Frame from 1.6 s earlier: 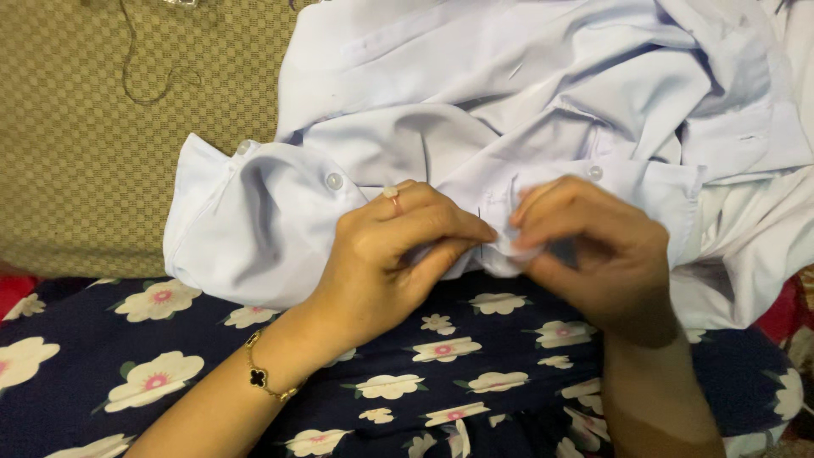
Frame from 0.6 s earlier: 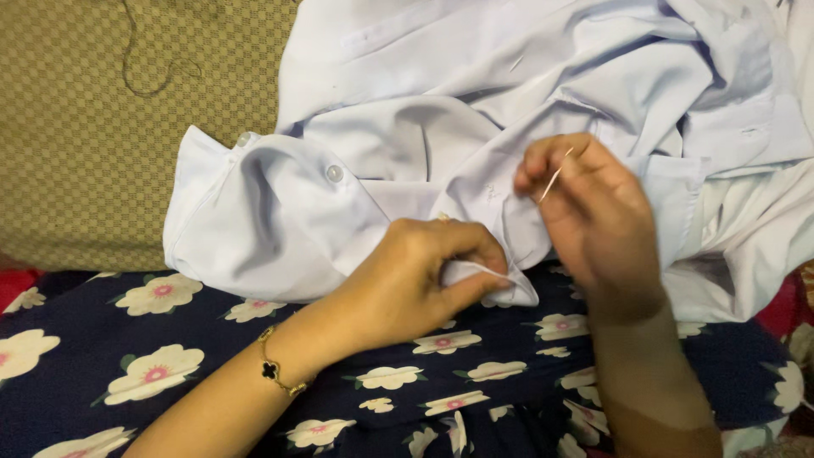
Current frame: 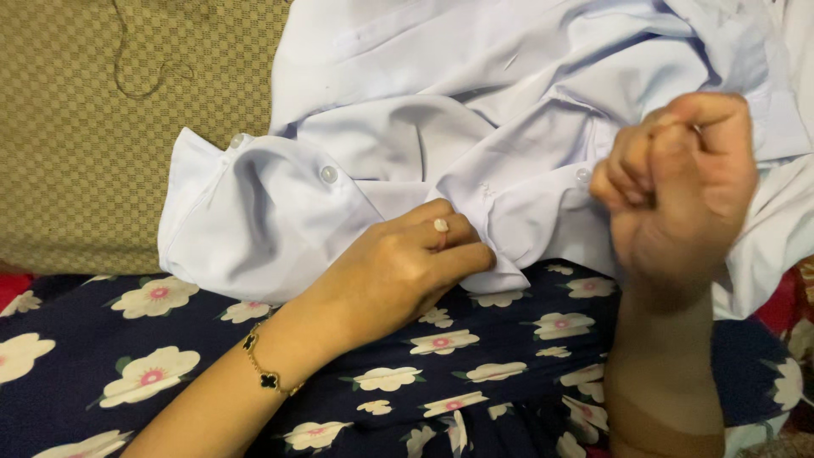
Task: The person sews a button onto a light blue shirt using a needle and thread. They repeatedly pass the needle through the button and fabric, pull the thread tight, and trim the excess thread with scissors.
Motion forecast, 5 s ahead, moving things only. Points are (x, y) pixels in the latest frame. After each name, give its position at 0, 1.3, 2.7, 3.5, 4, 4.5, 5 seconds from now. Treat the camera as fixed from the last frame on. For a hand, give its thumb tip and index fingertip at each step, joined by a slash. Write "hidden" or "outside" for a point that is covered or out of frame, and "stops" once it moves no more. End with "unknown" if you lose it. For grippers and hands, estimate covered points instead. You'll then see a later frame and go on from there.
sewing needle with white thread: (674, 123) (493, 206) (478, 211) (496, 210) (489, 214) (484, 210) (490, 205)
left hand: (465, 272)/(482, 257) (465, 214)/(462, 198) (449, 211)/(441, 212) (478, 230)/(473, 216) (483, 225)/(480, 214) (479, 221)/(476, 219) (472, 216)/(461, 219)
right hand: (661, 124)/(651, 125) (514, 211)/(513, 203) (487, 209)/(494, 201) (509, 205)/(520, 200) (496, 221)/(504, 214) (530, 182)/(533, 138) (486, 207)/(494, 203)

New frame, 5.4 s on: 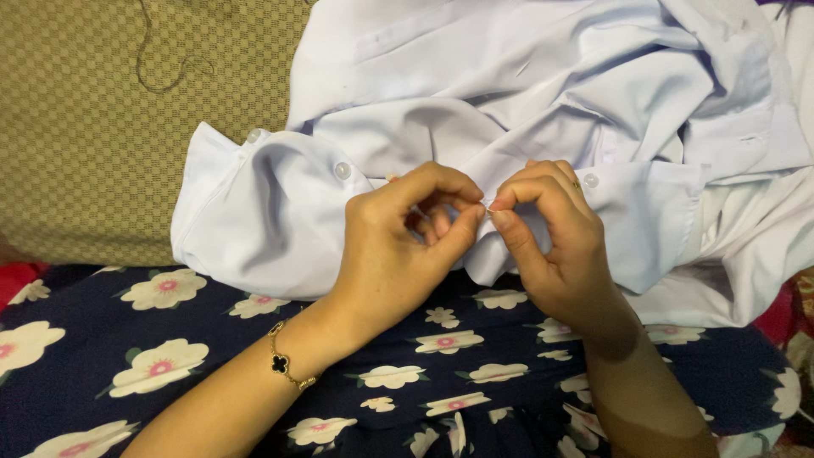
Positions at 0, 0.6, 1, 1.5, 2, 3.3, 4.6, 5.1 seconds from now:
sewing needle with white thread: (488, 210) (499, 218) (495, 213) (507, 222) (507, 234) (498, 218) (516, 210) (504, 240)
left hand: (477, 213)/(473, 200) (486, 219)/(491, 224) (483, 214)/(486, 214) (419, 209)/(435, 189) (477, 229)/(489, 234) (485, 222)/(484, 205) (447, 212)/(447, 214) (496, 241)/(498, 246)
right hand: (493, 211)/(502, 208) (497, 203)/(503, 194) (500, 214)/(509, 211) (515, 215)/(526, 221) (515, 226)/(532, 229) (504, 224)/(512, 221) (527, 199)/(544, 206) (500, 236)/(514, 231)

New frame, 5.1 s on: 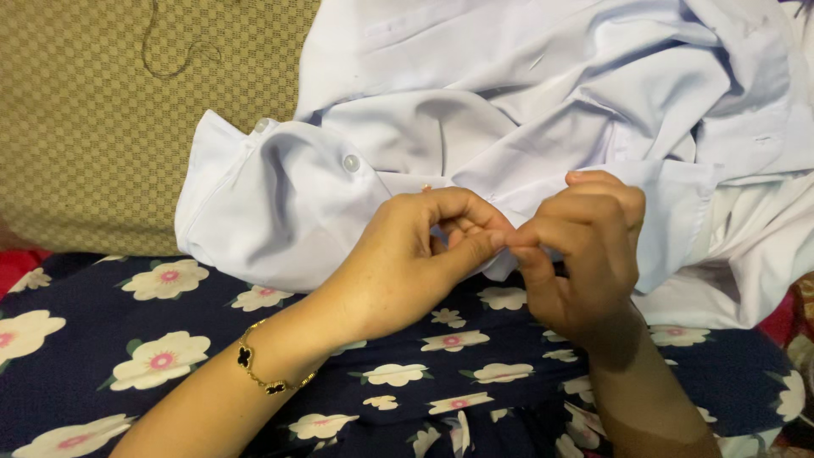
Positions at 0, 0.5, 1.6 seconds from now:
sewing needle with white thread: (510, 239) (514, 213) (506, 231)
left hand: (502, 240)/(504, 244) (498, 230)/(495, 228) (495, 227)/(497, 234)
right hand: (506, 235)/(521, 230) (502, 222)/(504, 199) (509, 223)/(516, 212)

